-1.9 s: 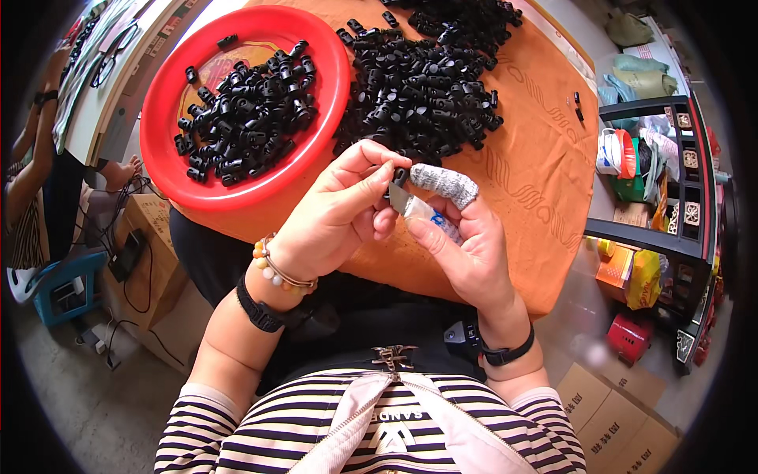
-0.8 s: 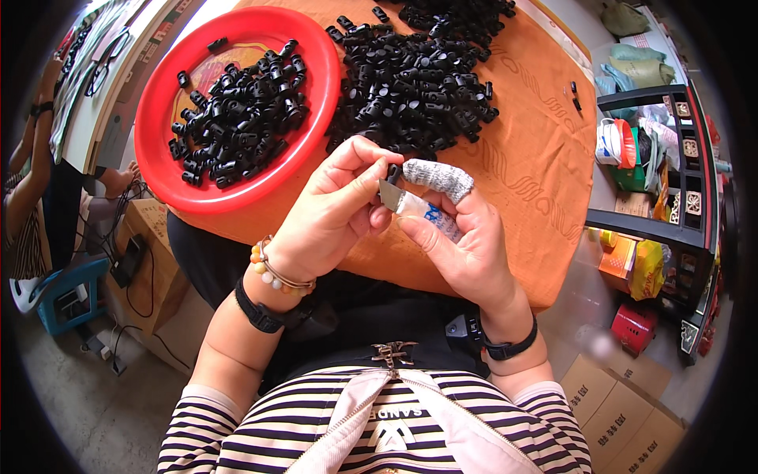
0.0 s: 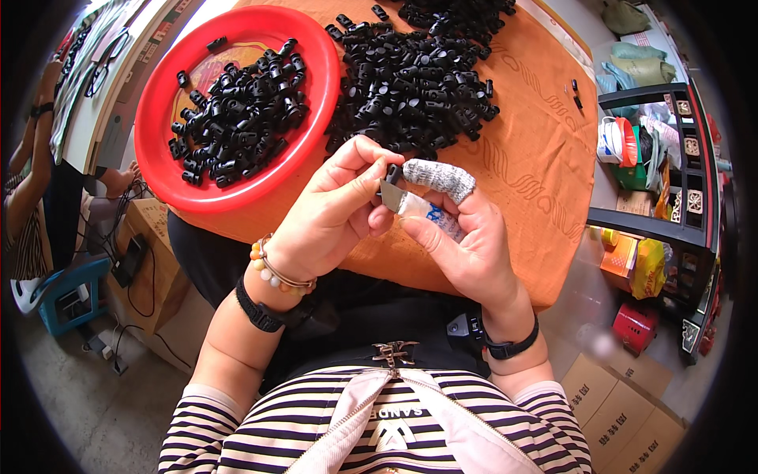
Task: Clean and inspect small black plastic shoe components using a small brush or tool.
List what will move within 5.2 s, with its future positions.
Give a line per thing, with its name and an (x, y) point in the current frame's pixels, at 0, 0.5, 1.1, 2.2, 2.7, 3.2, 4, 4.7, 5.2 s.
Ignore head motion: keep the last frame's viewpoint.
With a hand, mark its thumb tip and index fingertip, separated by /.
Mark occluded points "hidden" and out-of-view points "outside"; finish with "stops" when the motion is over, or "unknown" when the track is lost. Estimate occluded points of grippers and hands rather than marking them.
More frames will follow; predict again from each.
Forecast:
small knife with tape-wrapped handle: (417, 209) (417, 210) (445, 177) (442, 155) (456, 178) (437, 190) (419, 197) stops
small black plastic cord lock: hidden hidden hidden hidden (421, 175) (405, 182) (393, 165) stops
left hand: (376, 164)/(393, 161) (375, 165)/(392, 161) (379, 167)/(399, 163) (251, 119)/(266, 81) (370, 160)/(385, 148) (397, 182)/(399, 174) (378, 169)/(401, 143) stops
right hand: (415, 216)/(414, 172) (416, 220)/(413, 174) (434, 184)/(438, 135) (422, 168)/(456, 136) (425, 192)/(448, 153) (410, 205)/(437, 140) (412, 208)/(415, 169) stops

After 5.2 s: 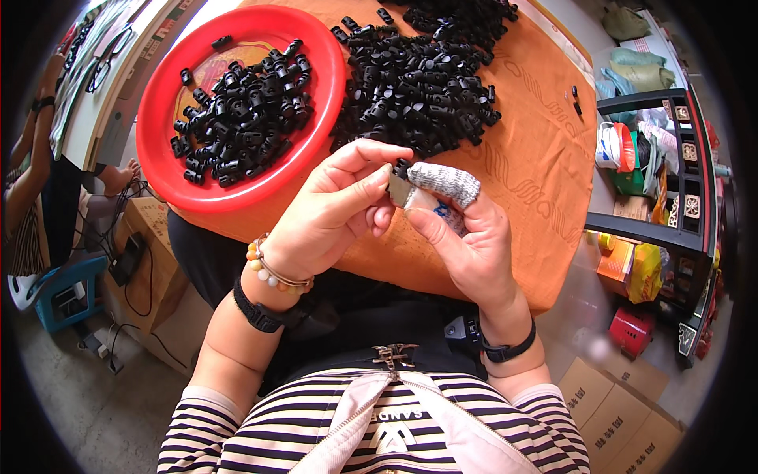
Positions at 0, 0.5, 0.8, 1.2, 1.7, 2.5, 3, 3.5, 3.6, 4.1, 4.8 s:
small knife with tape-wrapped handle: (422, 203) (421, 205) (420, 206) (427, 201) (443, 171) (457, 158) (443, 155) (458, 176) (460, 178) (438, 178) (421, 200)
small black plastic cord lock: hidden hidden hidden hidden hidden hidden hidden (420, 192) (417, 196) (395, 170) (397, 164)
left hand: (384, 176)/(405, 151) (381, 166)/(409, 154) (380, 170)/(409, 154) (384, 175)/(408, 153) (390, 178)/(412, 157) (232, 113)/(248, 81) (363, 151)/(381, 140) (382, 165)/(398, 156) (384, 168)/(404, 165) (380, 164)/(405, 150) (376, 168)/(403, 147)
right hand: (417, 214)/(418, 177) (415, 218)/(418, 175) (416, 217)/(418, 177) (420, 218)/(420, 177) (434, 187)/(440, 138) (434, 165)/(465, 126) (431, 165)/(455, 122) (432, 203)/(451, 143) (431, 205)/(450, 143) (439, 200)/(443, 146) (419, 215)/(421, 164)

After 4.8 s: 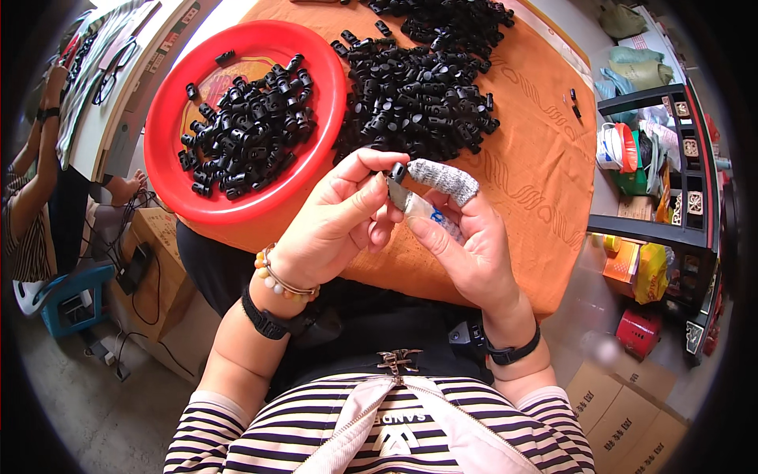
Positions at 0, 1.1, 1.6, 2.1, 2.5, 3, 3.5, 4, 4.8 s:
small knife with tape-wrapped handle: (420, 210) (417, 212) (420, 210) (426, 194) (422, 171) (419, 193) (411, 199) (416, 189) (473, 180)
small black plastic cord lock: (397, 175) (394, 176) (394, 178) (389, 178) (400, 187) (383, 168) (389, 166) (384, 171) (326, 148)
left hand: (376, 180)/(402, 159) (373, 176)/(401, 161) (376, 182)/(403, 165) (370, 170)/(401, 156) (379, 182)/(408, 167) (363, 158)/(395, 149) (364, 160)/(395, 149) (366, 160)/(397, 151) (301, 149)/(330, 131)
right hand: (419, 224)/(420, 175) (416, 225)/(415, 176) (421, 225)/(417, 178) (425, 207)/(420, 166) (409, 185)/(415, 135) (419, 203)/(416, 160) (409, 209)/(409, 163) (414, 203)/(410, 164) (454, 194)/(469, 148)

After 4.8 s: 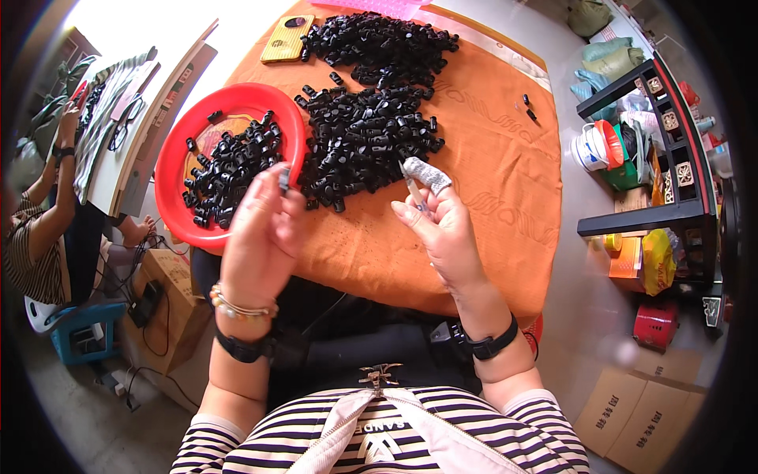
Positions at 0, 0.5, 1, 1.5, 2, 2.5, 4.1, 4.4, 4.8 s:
small knife with tape-wrapped handle: (415, 192) (416, 184) (386, 174) (393, 197) (390, 199) (387, 205) (362, 241) stops
small black plastic cord lock: hidden hidden hidden (365, 226) (360, 228) (363, 230) (341, 217) (339, 218) (339, 223)
left hand: (265, 182)/(287, 167) (241, 188)/(262, 167) (336, 223)/(348, 212) (350, 222)/(363, 216) (349, 225)/(361, 212) (351, 222)/(363, 215) (326, 214)/(341, 206) stops
right hand: (397, 206)/(410, 166) (400, 197)/(417, 156) (381, 185)/(388, 144) (376, 222)/(378, 165) (371, 216)/(370, 176) (372, 218)/(369, 180) (359, 251)/(354, 220) stops

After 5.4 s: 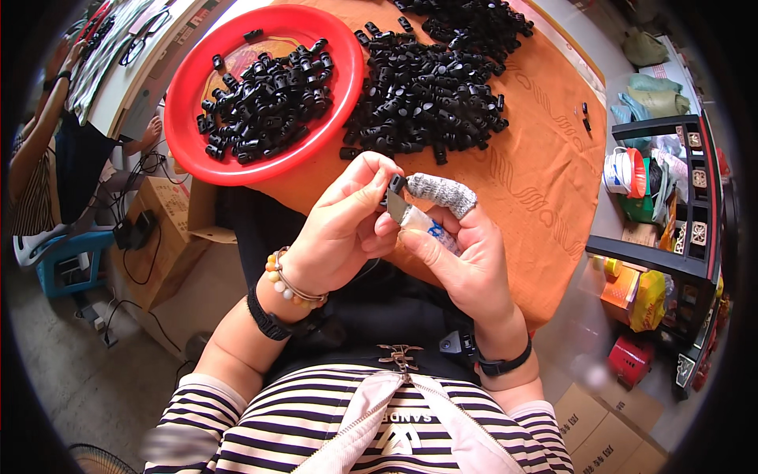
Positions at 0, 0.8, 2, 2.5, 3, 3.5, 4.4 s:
small knife with tape-wrapped handle: (417, 220) (420, 220) (429, 214) (423, 223) (421, 220) (423, 217) (429, 180)
small black plastic cord lock: (394, 187) (398, 188) (393, 202) (401, 193) (400, 192) (399, 191) (403, 201)
left hand: (380, 172)/(395, 176) (383, 175)/(396, 178) (386, 180)/(395, 188) (389, 178)/(397, 183) (388, 180)/(395, 183) (389, 180)/(392, 184) (392, 181)/(406, 189)
right hand: (412, 236)/(417, 183) (419, 233)/(418, 180) (428, 229)/(420, 191) (423, 239)/(419, 189) (423, 232)/(419, 186) (424, 227)/(417, 187) (424, 187)/(428, 138)

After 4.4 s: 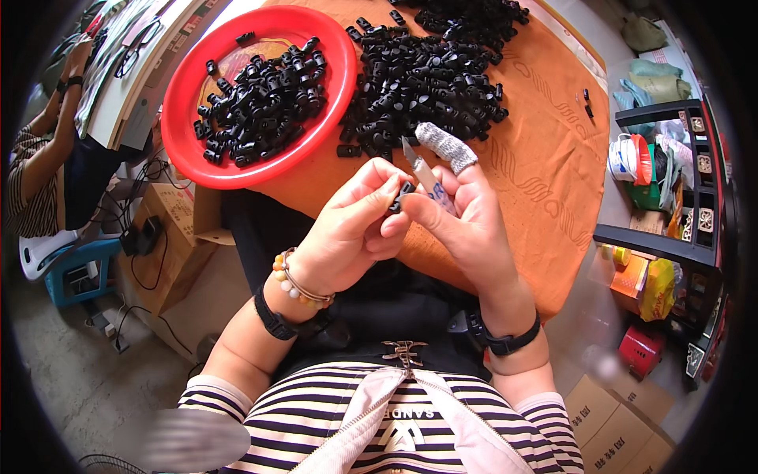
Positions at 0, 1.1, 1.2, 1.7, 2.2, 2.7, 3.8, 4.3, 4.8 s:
small knife with tape-wrapped handle: (425, 175) (408, 206) (409, 207) (419, 208) (413, 212) (426, 177) (454, 167) (514, 139) (497, 140)
small black plastic cord lock: (400, 198) (387, 180) (388, 181) (392, 186) (391, 184) (388, 191) (336, 148) hidden hidden
left hand: (388, 178)/(403, 186) (371, 166)/(384, 171) (373, 168)/(386, 172) (378, 171)/(390, 177) (376, 174)/(385, 175) (374, 175)/(390, 178) (315, 143)/(331, 132) (250, 118)/(253, 82) (375, 171)/(390, 155)
right hand: (419, 182)/(423, 132) (409, 216)/(405, 173) (408, 215)/(405, 174) (417, 218)/(415, 174) (411, 221)/(408, 179) (428, 195)/(426, 151) (439, 179)/(446, 142) (496, 144)/(512, 112) (490, 156)/(505, 117)

